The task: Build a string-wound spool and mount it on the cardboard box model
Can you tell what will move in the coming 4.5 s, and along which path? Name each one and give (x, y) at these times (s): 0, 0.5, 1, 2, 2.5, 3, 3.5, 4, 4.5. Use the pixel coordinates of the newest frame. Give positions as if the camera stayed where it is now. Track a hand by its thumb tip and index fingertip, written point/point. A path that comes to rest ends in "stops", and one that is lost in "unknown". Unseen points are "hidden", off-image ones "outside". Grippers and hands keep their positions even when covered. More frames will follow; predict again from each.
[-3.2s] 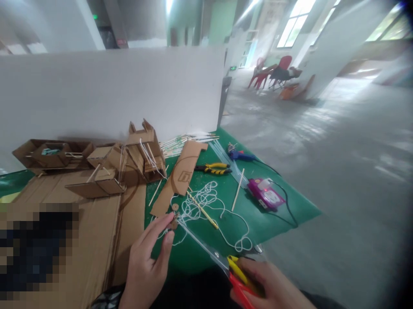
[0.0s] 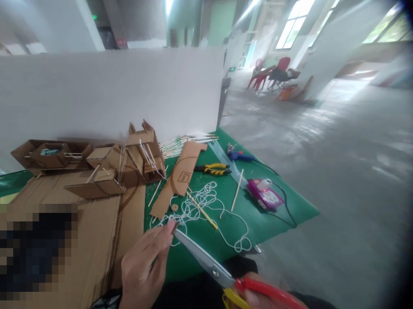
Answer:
scissors with red and yellow handles: hidden (221, 261) (223, 267) (201, 212) stops
small cardboard disc: (173, 226) (174, 223) (146, 216) (155, 222) (148, 223) (143, 227) hidden hidden hidden
small cardboard disc: hidden hidden (172, 225) (172, 225) (172, 225) (172, 225) (172, 225) (170, 225) (163, 229)
left hand: (168, 239)/(178, 226) (169, 232)/(175, 219) (151, 218)/(149, 213) (155, 227)/(152, 214) (152, 228)/(147, 218) (151, 227)/(151, 222) (156, 229)/(160, 226) (163, 228)/(166, 221) (161, 229)/(162, 232)

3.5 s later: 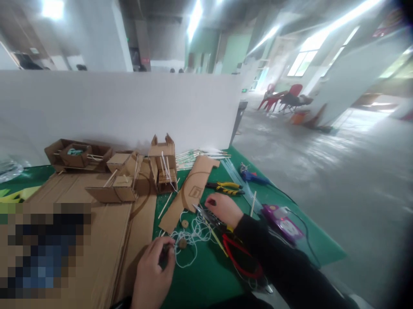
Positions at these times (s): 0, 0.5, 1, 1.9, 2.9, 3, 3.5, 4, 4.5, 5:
small cardboard disc: (183, 244) (181, 242) (174, 246) (159, 240) (192, 262) (192, 263) (193, 261) (193, 259) (194, 257) (195, 254)
short wooden stick: hidden hidden hidden (235, 220) (203, 269) (203, 269) (203, 267) (203, 265) (203, 262) (201, 258)
left hand: (172, 247)/(175, 244) (177, 246)/(180, 239) (176, 247)/(176, 250) (162, 246)/(157, 232) (191, 270)/(194, 253) (194, 272)/(197, 255) (195, 270)/(192, 253) (194, 269)/(193, 252) (193, 264)/(196, 259) (194, 259)/(196, 259)
right hand: (208, 203)/(208, 205) (200, 203)/(203, 199) (215, 225)/(207, 223) (225, 218)/(229, 229) (205, 273)/(197, 288) (203, 273)/(204, 295) (204, 268)/(202, 286) (204, 267)/(197, 283) (202, 261)/(201, 285) (204, 262)/(201, 276)

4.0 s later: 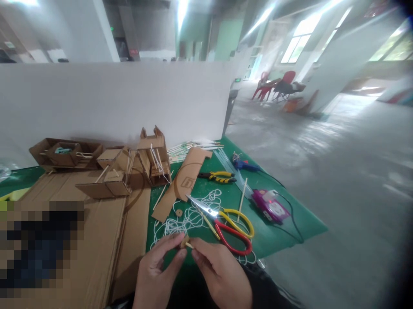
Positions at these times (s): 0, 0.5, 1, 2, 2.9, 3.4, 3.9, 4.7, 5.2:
small cardboard disc: (185, 243) (186, 240) (186, 237) (187, 267) hidden hidden (189, 259) (188, 266) (188, 267)
short wooden stick: (190, 245) (190, 243) (189, 240) (193, 267) (194, 290) (196, 272) (198, 255) (193, 263) hidden
left hand: (182, 250)/(182, 236) (182, 246)/(185, 241) (182, 241)/(185, 241) (180, 264)/(186, 263) unknown
right hand: (190, 246)/(185, 262) (189, 242)/(189, 263) (191, 243)/(189, 256) (192, 265)/(188, 286) (196, 296)/outside (188, 285)/(203, 293) (202, 251)/(204, 270) (192, 263)/(197, 275) (192, 261)/(202, 277)

